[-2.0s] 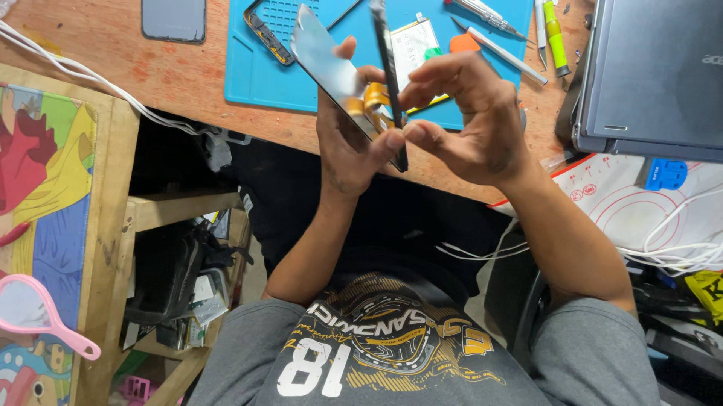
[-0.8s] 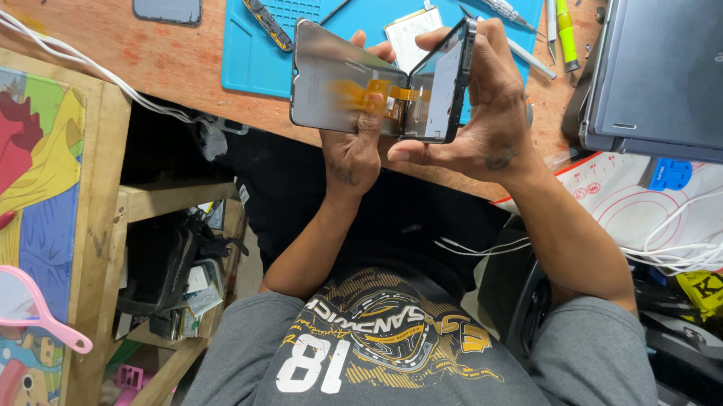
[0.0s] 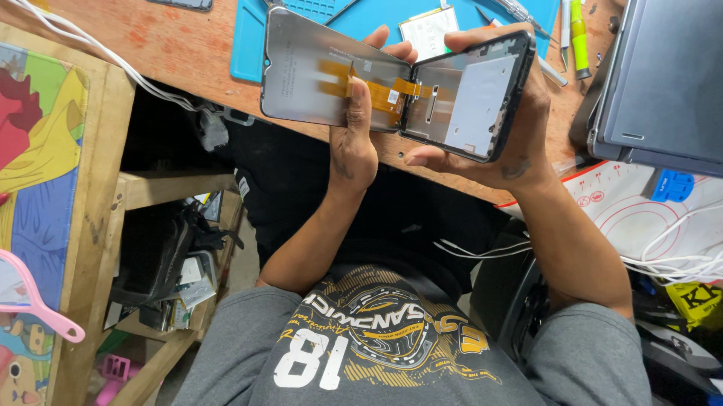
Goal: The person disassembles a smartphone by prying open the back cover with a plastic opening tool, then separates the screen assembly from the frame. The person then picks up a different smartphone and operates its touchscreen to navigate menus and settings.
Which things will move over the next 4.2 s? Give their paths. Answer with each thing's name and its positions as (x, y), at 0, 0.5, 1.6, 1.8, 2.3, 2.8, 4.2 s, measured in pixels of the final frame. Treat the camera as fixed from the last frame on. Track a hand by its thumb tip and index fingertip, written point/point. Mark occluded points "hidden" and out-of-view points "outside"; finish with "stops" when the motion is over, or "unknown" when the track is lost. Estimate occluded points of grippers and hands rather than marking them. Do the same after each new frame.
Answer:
phone screen panel with orange flex cable: (331, 74) (345, 78) (275, 82) (269, 86) (263, 91) (268, 87) (282, 76)
phone chassis with silver inner plate: (468, 92) (482, 85) (467, 91) (469, 95) (469, 107) (471, 110) (501, 90)
left hand: (356, 89)/(381, 47) (408, 110)/(380, 54) (346, 92)/(355, 58) (331, 90)/(353, 62) (318, 91)/(346, 65) (318, 87)/(349, 66) (322, 87)/(361, 69)
right hand: (401, 163)/(456, 51) (432, 143)/(470, 39) (428, 148)/(451, 46) (428, 148)/(457, 46) (427, 152)/(459, 57) (428, 156)/(463, 62) (470, 140)/(480, 45)

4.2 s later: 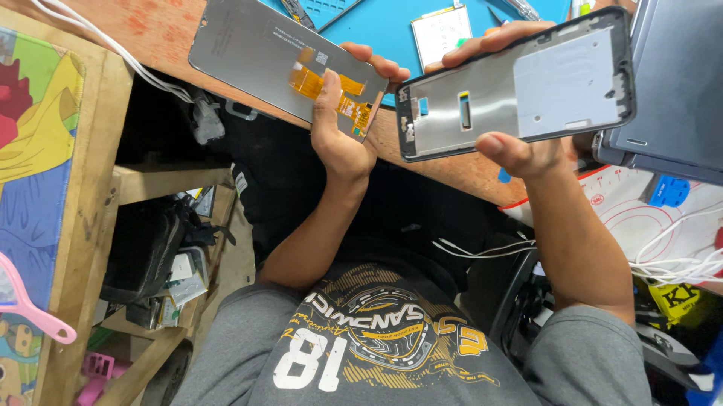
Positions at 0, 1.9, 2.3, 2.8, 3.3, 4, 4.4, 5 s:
phone screen panel with orange flex cable: (288, 65) hidden outside stops
phone chassis with silver inner plate: (514, 89) (564, 40) (566, 40) (555, 43) (513, 62) (499, 88) (500, 94) (495, 99)
right hand: (481, 140)/(493, 42) (600, 20)/outside (637, 7)/(533, 3) (631, 8)/outside (592, 16)/(484, 14) (610, 17)/(449, 38) (594, 16)/(455, 27) (603, 21)/(446, 47)

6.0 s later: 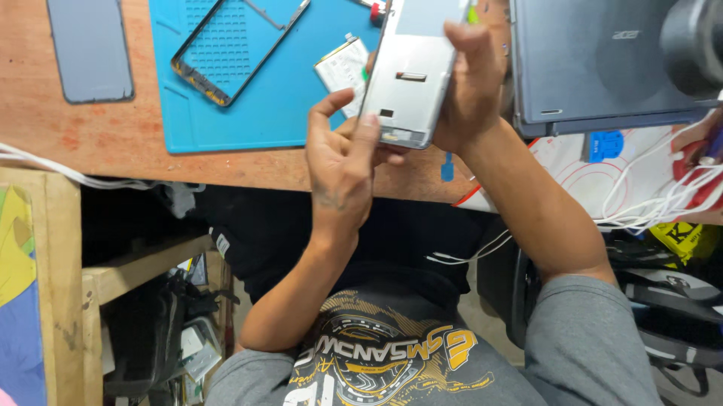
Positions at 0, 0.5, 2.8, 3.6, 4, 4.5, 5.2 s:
phone chassis with silver inner plate: (415, 56) (424, 44) (16, 39) (19, 34) (10, 25) outside outside
smartphone in yellow case: hidden hidden hidden hidden (717, 205) (536, 64) (416, 22)
left hand: (370, 113)/(360, 97) (386, 122)/(375, 93) (64, 74)/outside (63, 70)/outside (45, 70)/outside (362, 127)/(375, 106) (376, 129)/(375, 80)
right hand: (459, 26)/(381, 28) (489, 26)/(371, 14) outside outside outside outside (462, 13)/(427, 3)

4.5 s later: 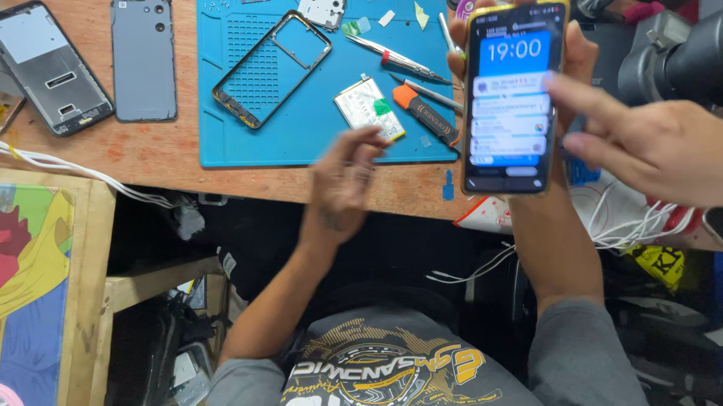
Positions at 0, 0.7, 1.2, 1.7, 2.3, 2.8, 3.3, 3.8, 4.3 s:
smartphone in yellow case: (512, 99) (411, 66) (388, 70) (391, 72) (392, 76) (368, 71) (367, 72) (403, 77) (394, 69)
left hand: (367, 149)/(378, 132) (377, 153)/(376, 112) (371, 160)/(363, 114) (371, 165)/(365, 120) (372, 167)/(367, 122) (362, 156)/(351, 116) (359, 157)/(350, 118) (370, 170)/(372, 129) (369, 169)/(371, 128)
right hand: (585, 22)/(520, 4) (450, 59)/(420, 51) (394, 146)/(387, 58) (389, 153)/(386, 68) (452, 62)/(405, 73) (383, 148)/(383, 61) (370, 152)/(383, 63) (404, 65)/(419, 16) (415, 15)/outside

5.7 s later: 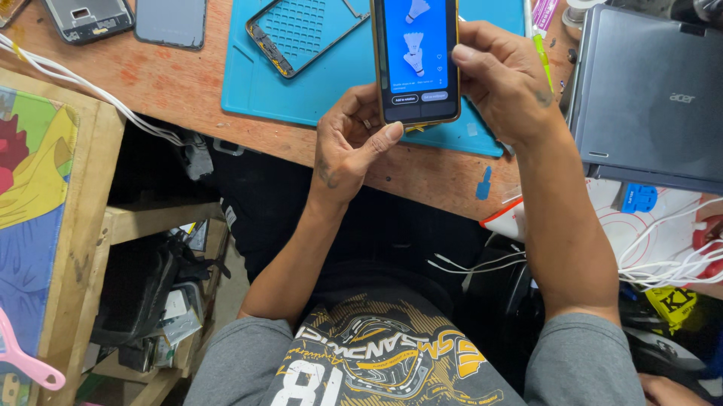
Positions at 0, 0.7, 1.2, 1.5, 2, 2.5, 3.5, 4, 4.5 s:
smartphone in yellow case: (415, 32) (411, 38) (414, 37) (424, 39) (441, 44) (444, 47) (440, 51) (437, 54) (477, 43)
left hand: (399, 128)/(394, 88) (400, 129)/(394, 100) (400, 130)/(394, 100) (402, 135)/(399, 100) (412, 146)/(413, 105) outside outside/(399, 14) outside/(397, 17) (445, 45)/(450, 3)
right hand: (463, 51)/(436, 35) (449, 58)/(429, 49) (459, 29)/(433, 46) (479, 12)/(438, 30) (506, 29)/(411, 35) (498, 38)/(413, 37) (494, 42)/(410, 36) (491, 47)/(405, 40) (535, 37)/(462, 25)

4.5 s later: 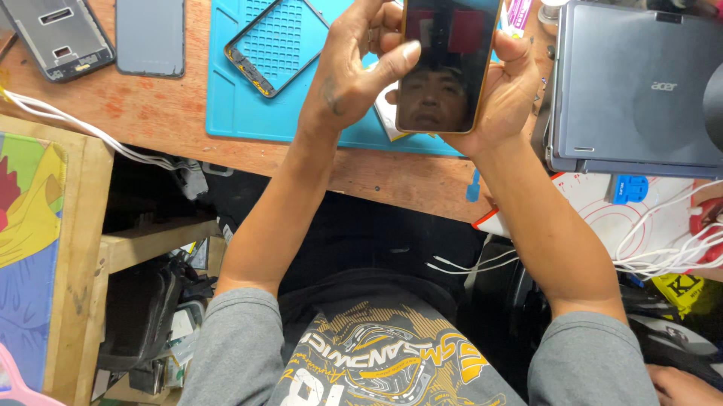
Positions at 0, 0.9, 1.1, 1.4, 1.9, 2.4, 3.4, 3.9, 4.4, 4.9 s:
smartphone in yellow case: (447, 45) (462, 42) (461, 42) (447, 43) (438, 58) (428, 59) (435, 50) (416, 62) (404, 57) (432, 58)
left hand: (414, 51)/(416, 7) (425, 83)/outside (409, 38)/outside (389, 8)/outside outside outside/(395, 7) (406, 28)/outside (377, 37)/(395, 8) (353, 24)/outside (384, 40)/(417, 18)
right hand: (505, 34)/(431, 27) (527, 28)/(443, 19) (560, 15)/(441, 25) (551, 25)/(424, 14) (547, 23)/(413, 49) (532, 16)/(392, 44) (518, 16)/(404, 34) (499, 23)/(416, 30) (400, 130)/(404, 30) (509, 18)/(446, 16)

